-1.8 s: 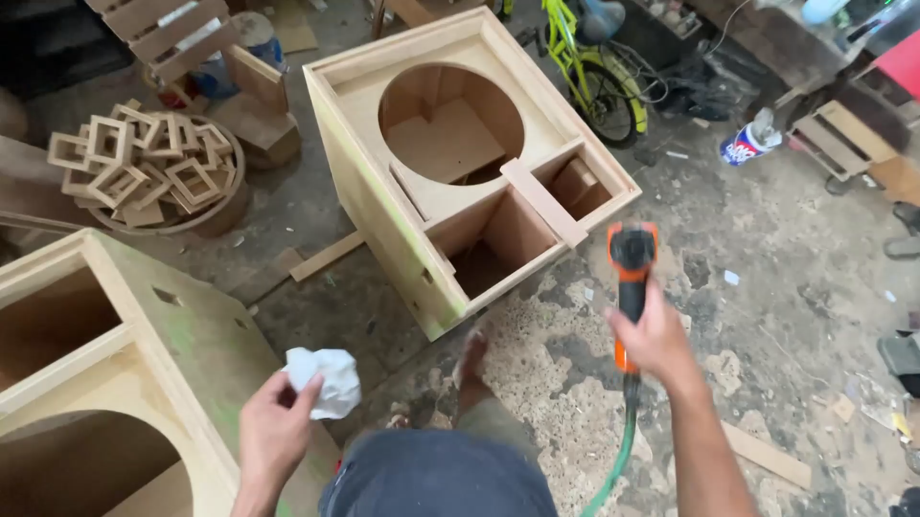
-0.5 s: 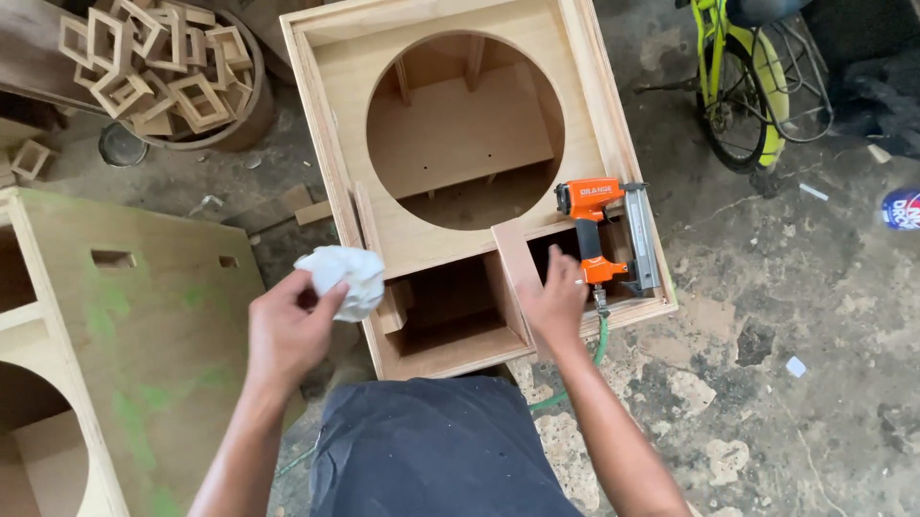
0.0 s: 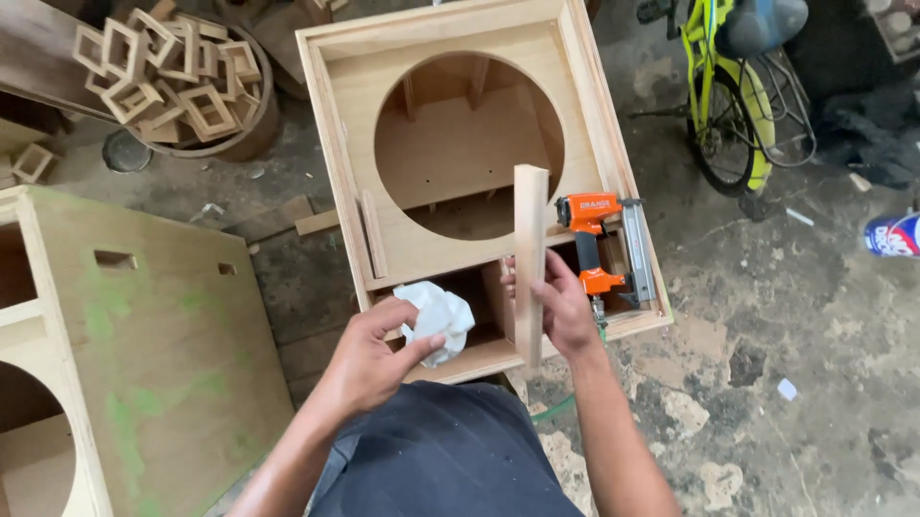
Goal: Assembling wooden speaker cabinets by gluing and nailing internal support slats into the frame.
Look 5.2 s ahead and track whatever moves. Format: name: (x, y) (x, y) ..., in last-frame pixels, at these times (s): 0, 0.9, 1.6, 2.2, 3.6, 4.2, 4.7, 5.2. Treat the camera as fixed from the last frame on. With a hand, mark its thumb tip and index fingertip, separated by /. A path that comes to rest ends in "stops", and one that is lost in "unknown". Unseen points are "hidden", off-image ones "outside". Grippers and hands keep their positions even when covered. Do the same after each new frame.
white plastic glue bag: (436, 322) (360, 346) (438, 375) (434, 442) (464, 419) (481, 470) (477, 385) (441, 368)
plywood support slat: (529, 263) (291, 313) (252, 298) (269, 304) (360, 350) (369, 349) (361, 376) (342, 410)
left hand: (441, 340)/(427, 341) (347, 330)/(341, 348) (289, 296)/(300, 291) (298, 296)/(309, 292) (330, 312)/(366, 282) (366, 301)/(384, 285) (359, 356)/(381, 292) (331, 379)/(363, 287)
right hand: (533, 282)/(528, 247) (359, 397)/(375, 318) (431, 389)/(434, 349) (432, 505)/(395, 412) (498, 405)/(439, 381) (521, 479)/(462, 442) (477, 407)/(458, 348) (420, 375)/(421, 337)

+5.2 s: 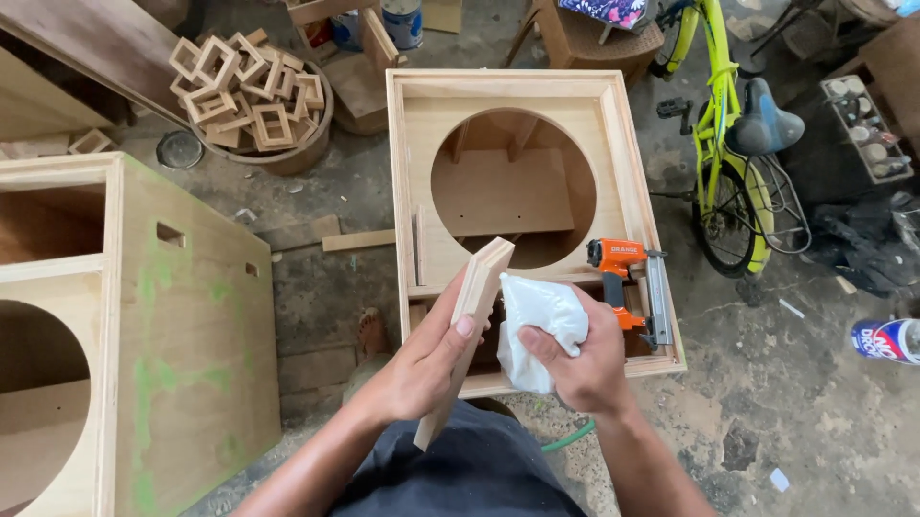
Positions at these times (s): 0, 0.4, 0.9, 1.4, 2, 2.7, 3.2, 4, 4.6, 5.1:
white plastic glue bag: (539, 327) (539, 319) (525, 334) (499, 372) (496, 391) (498, 427) (522, 406) (491, 423) (499, 413) (535, 366)
plywood support slat: (464, 342) (465, 338) (463, 334) (459, 319) (433, 288) (395, 267) (362, 263) (382, 292) (383, 292) (360, 277)
left hand: (467, 309)/(485, 250) (463, 311)/(485, 256) (460, 303)/(485, 249) (444, 296)/(476, 275) (410, 271)/(443, 242) (343, 246)/(410, 227) (283, 233)/(344, 206) (307, 239)/(353, 236) (309, 246)/(348, 223) (302, 236)/(360, 220)
right hand: (523, 329)/(520, 303) (528, 311)/(525, 299) (509, 326)/(517, 340) (483, 365)/(496, 370) (479, 384)/(493, 397) (482, 419)/(491, 426) (517, 393)/(511, 391) (498, 416)/(476, 398) (505, 395)/(492, 400) (561, 339)/(536, 359)

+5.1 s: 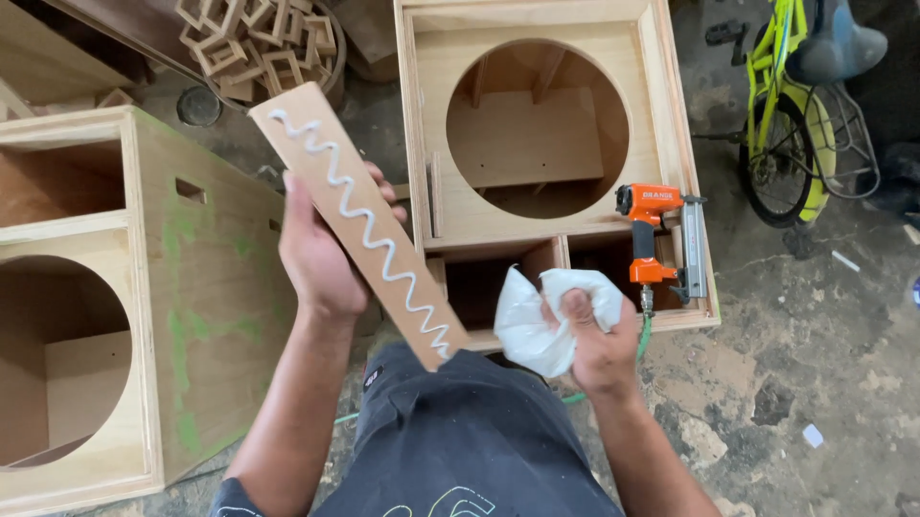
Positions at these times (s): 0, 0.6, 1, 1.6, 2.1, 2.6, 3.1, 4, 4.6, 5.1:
white plastic glue bag: (549, 317) (592, 306) (598, 305) (631, 256) (549, 225) (536, 201) (565, 211) (466, 108) (439, 44) (439, 44)
plywood support slat: (361, 224) (489, 273) (492, 273) (477, 272) (448, 264) (450, 262) (422, 250) (208, 299) (272, 181) (529, 218)
left hand: (296, 180)/(357, 162) (473, 304)/(513, 231) (481, 310)/(521, 230) (433, 299)/(496, 235) (410, 197)/(490, 257) (403, 181)/(471, 227) (372, 170)/(462, 210) (113, 274)/(185, 243) (211, 142)/(276, 144) (564, 226)/(559, 201)
right hand: (577, 289)/(551, 310) (588, 295)/(579, 307) (596, 294)/(589, 308) (647, 232)/(639, 276) (561, 223)/(554, 228) (545, 198)/(535, 198) (599, 187)/(569, 208) (481, 51)/(470, 74) (498, 81)/(503, 91) (630, 224)/(620, 208)

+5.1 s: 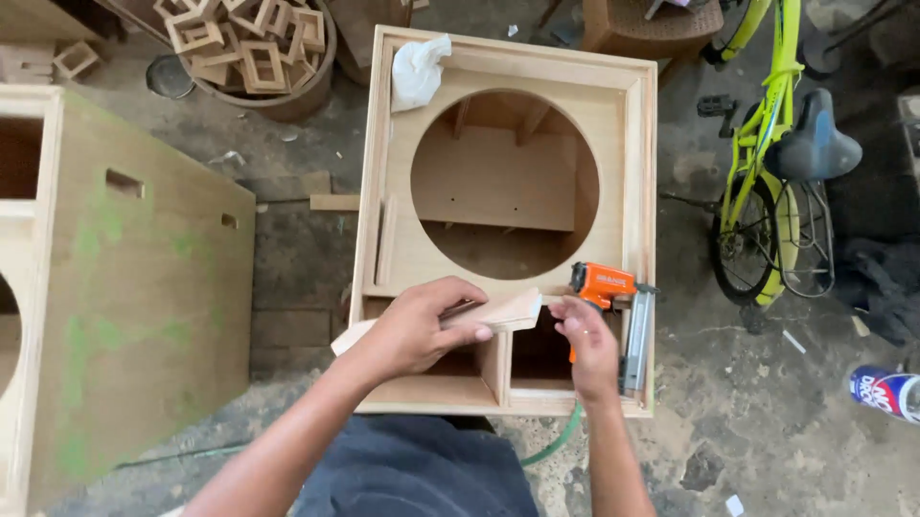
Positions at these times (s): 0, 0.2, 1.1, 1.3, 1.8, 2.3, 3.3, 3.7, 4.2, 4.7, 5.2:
plywood support slat: (453, 317) (463, 356) (450, 370) (442, 370) (432, 368) (442, 383) (438, 388) (428, 386) (424, 389) (427, 393) (437, 394)
left hand: (486, 336)/(489, 302) (521, 372)/(516, 345) (472, 371)/(465, 360) (460, 370)/(456, 358) (447, 366)/(444, 358) (450, 387)/(447, 378) (452, 393)/(447, 384) (451, 396)/(431, 376) (434, 392)/(406, 391) (436, 395)/(406, 391) (441, 393)/(418, 388)
right hand: (571, 320)/(566, 298) (588, 344)/(584, 314) (497, 381)/(496, 363) (483, 372)/(481, 358) (471, 365)/(469, 355) (477, 393)/(470, 381) (478, 403)/(471, 389) (452, 405)/(458, 386) (430, 398)/(457, 393) (432, 406)/(459, 395) (445, 413)/(460, 385)

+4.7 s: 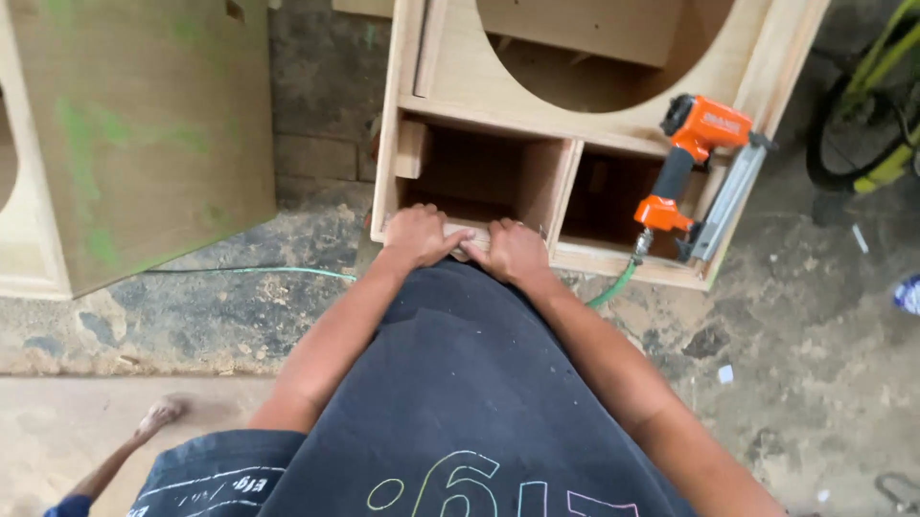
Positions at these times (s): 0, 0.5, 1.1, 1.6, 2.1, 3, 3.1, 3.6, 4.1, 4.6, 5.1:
orange pneumatic nail gun: (691, 164) (691, 164) (696, 156) (720, 171) (606, 169) (671, 242) (676, 252) (679, 261) (666, 269) (659, 278) (659, 201)
left hand: (469, 236)/(437, 228) (476, 234)/(450, 227) (545, 252)/(525, 240) (548, 246)/(525, 244) (541, 239)/(525, 239) (537, 250)/(519, 244) (538, 245)/(521, 239) (534, 252)/(516, 243) (540, 250)/(520, 247) (541, 247)/(523, 245) (542, 248)/(529, 239)
right hand: (465, 246)/(494, 239) (478, 255)/(498, 229) (646, 176)/(672, 180) (686, 203)/(702, 184) (602, 211)/(614, 219) (658, 279)/(652, 259) (661, 288)/(655, 267) (661, 292)/(656, 271) (648, 298)/(646, 277) (640, 309)/(640, 288) (639, 242)/(641, 245)

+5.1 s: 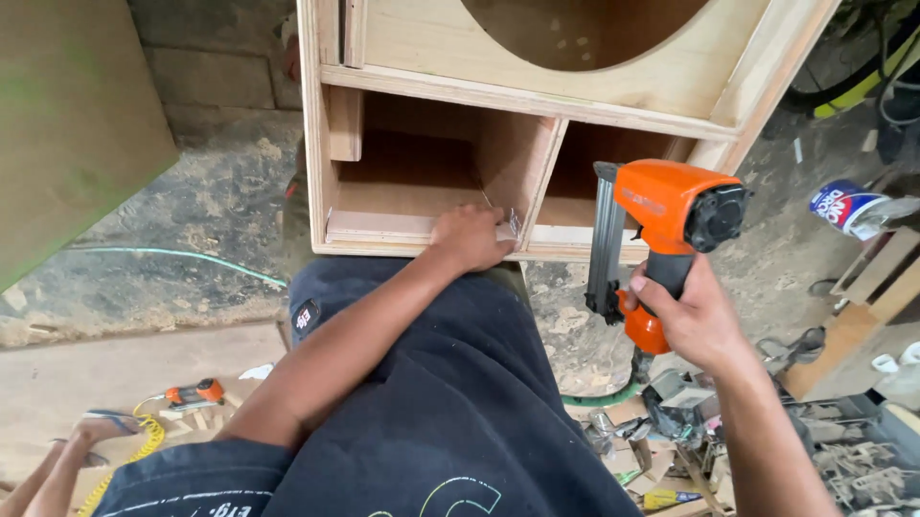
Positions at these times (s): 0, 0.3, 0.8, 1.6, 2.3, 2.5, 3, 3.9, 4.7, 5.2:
orange pneumatic nail gun: (663, 241) (627, 224) (586, 198) (558, 196) (569, 203) (566, 199) (537, 188) (622, 223) (674, 326) (669, 312)
left hand: (517, 245)/(500, 228) (516, 241)/(498, 220) (513, 239)/(498, 225) (510, 232)/(494, 220) (511, 236)/(496, 221) (511, 236)/(497, 221) (510, 225)/(495, 230) (539, 260)/(510, 227) (517, 266)/(508, 226) (517, 288)/(509, 253)
right hand: (633, 278)/(635, 280) (611, 266)/(620, 274) (584, 244)/(587, 247) (562, 237)/(566, 242) (573, 241)/(573, 245) (571, 242)/(571, 245) (533, 219)/(546, 231) (619, 263)/(617, 270) (655, 348)/(653, 346) (648, 333)/(648, 328)

